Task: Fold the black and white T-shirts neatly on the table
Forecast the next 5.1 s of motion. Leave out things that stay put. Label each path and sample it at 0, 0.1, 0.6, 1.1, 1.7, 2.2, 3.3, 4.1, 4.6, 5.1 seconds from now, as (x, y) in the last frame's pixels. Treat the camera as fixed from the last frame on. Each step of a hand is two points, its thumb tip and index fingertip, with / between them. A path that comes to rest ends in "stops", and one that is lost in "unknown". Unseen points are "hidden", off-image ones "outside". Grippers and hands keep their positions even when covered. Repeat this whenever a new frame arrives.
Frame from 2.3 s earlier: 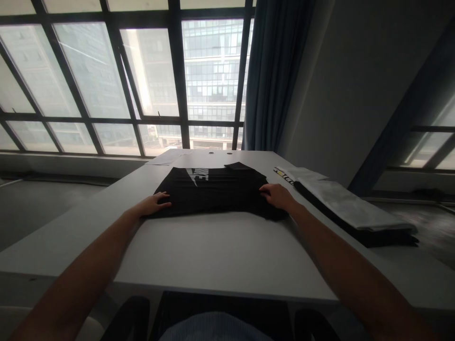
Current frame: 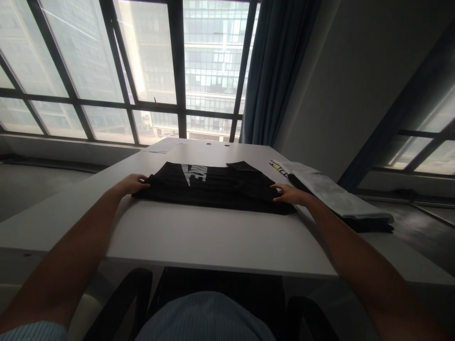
black Nike T-shirt: (213, 187) (213, 187) (216, 186) (215, 190) (213, 189) (219, 190) (214, 191) (209, 210) (211, 195) (214, 193)
left hand: (153, 187)/(151, 183) (154, 187)/(151, 184) (161, 190)/(152, 192) (160, 190)/(155, 190) (157, 181)/(155, 179) (199, 199)/(204, 191) (164, 192)/(164, 183) (164, 185)/(163, 173) (155, 165)/(158, 163) (156, 184)/(153, 182)
right hand: (272, 200)/(270, 188) (275, 197)/(273, 185) (273, 194)/(274, 187) (271, 191)/(276, 192) (270, 184)/(266, 178) (247, 194)/(245, 188) (264, 192)/(266, 188) (249, 179)/(251, 172) (254, 160)/(258, 156) (267, 186)/(264, 180)

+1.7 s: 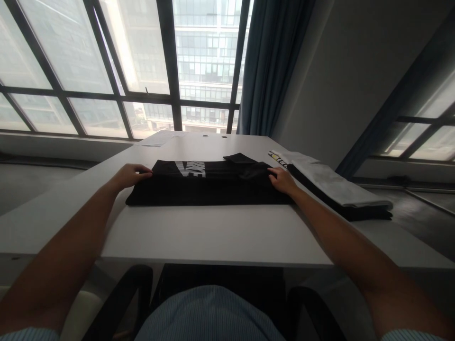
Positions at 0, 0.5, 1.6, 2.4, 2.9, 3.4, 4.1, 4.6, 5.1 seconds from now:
black Nike T-shirt: (211, 183) (217, 184) (212, 184) (207, 204) (209, 188) stops
left hand: (152, 176)/(150, 174) (196, 193)/(201, 185) (161, 187)/(160, 178) (160, 180)/(158, 167) (150, 159)/(153, 157) (151, 179)/(149, 177) (158, 181)/(154, 183) (156, 178)/(153, 180) (149, 177)/(150, 178)
right hand: (269, 175)/(265, 170) (246, 187)/(244, 181) (263, 183)/(265, 179) (248, 170)/(250, 164) (253, 151)/(256, 146) (266, 177)/(263, 172) (270, 173)/(267, 174) (267, 177)/(268, 178) (262, 174)/(262, 167)

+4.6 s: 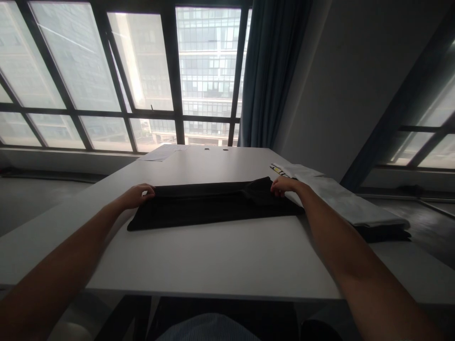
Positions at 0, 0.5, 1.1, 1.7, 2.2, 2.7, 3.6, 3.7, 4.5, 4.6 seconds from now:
black Nike T-shirt: (213, 203) (213, 203) (215, 202) (216, 198) (216, 198) (217, 199) (198, 196) (190, 195) (192, 196) (194, 194)
left hand: (156, 195)/(153, 197) (150, 194)/(151, 194) (155, 196)/(154, 193) (154, 201)/(156, 191) (154, 197)/(155, 187) (156, 194)/(154, 186) (161, 196)/(156, 190) (155, 198)/(146, 194) (162, 199)/(159, 195) (164, 198)/(163, 196)
right hand: (270, 192)/(271, 193) (265, 189)/(264, 180) (265, 190)/(264, 185) (263, 191)/(263, 187) (267, 197)/(266, 193) (268, 199)/(269, 194) (229, 206)/(226, 192) (224, 202)/(220, 195) unknown

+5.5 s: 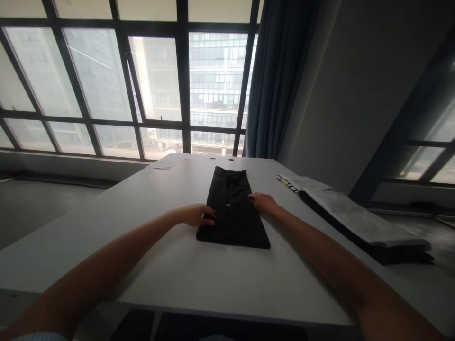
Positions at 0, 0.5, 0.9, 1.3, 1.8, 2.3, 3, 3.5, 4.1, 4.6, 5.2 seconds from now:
left hand: (212, 225)/(218, 219) (200, 226)/(211, 221) (202, 217)/(213, 220) (216, 205)/(215, 207) (214, 213)/(215, 199) (216, 207)/(212, 198) (215, 218)/(216, 211) (211, 227)/(210, 207) (212, 204)/(212, 198) (212, 210)/(211, 191) (229, 224)/(229, 214)
right hand: (252, 202)/(248, 198) (263, 225)/(250, 222) (260, 223)/(250, 223) (256, 206)/(255, 206) (256, 215)/(249, 211) (253, 214)/(250, 207) (258, 213)/(251, 210) (258, 217)/(253, 213) (254, 210)/(247, 200) (256, 206)/(249, 198) (237, 219)/(234, 209)

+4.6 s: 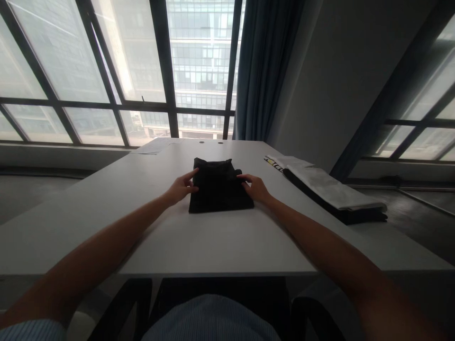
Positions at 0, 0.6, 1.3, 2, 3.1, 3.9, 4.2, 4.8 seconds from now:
left hand: (198, 189)/(198, 171) (215, 201)/(216, 192) (213, 202)/(214, 192) (196, 200)/(193, 194) (194, 181)/(188, 178) (204, 195)/(205, 187) (200, 193)/(200, 184) (186, 202)/(192, 197)
right hand: (242, 183)/(235, 176) (223, 195)/(221, 187) (223, 198)/(221, 189) (234, 193)/(233, 186) (238, 187)/(234, 183) (227, 195)/(226, 187) (227, 194)/(227, 186) (244, 195)/(234, 191)

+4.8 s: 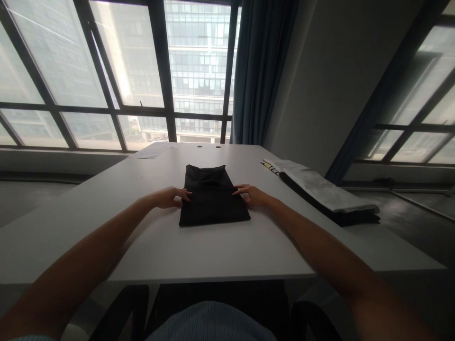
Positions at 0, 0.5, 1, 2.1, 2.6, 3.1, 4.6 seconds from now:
black Nike T-shirt: (211, 196) (211, 194) (212, 186) (206, 192) stops
left hand: (185, 207)/(190, 202) (187, 200)/(192, 201) (193, 185)/(189, 189) (191, 191)/(185, 183) (206, 202)/(210, 193) (208, 202)/(209, 194) (203, 200)/(204, 192)
right hand: (242, 199)/(232, 195) (241, 195)/(233, 195) (234, 183)/(232, 183) (227, 193)/(226, 184) (208, 191)/(206, 184) (213, 185)/(216, 179) (212, 188)/(215, 184)

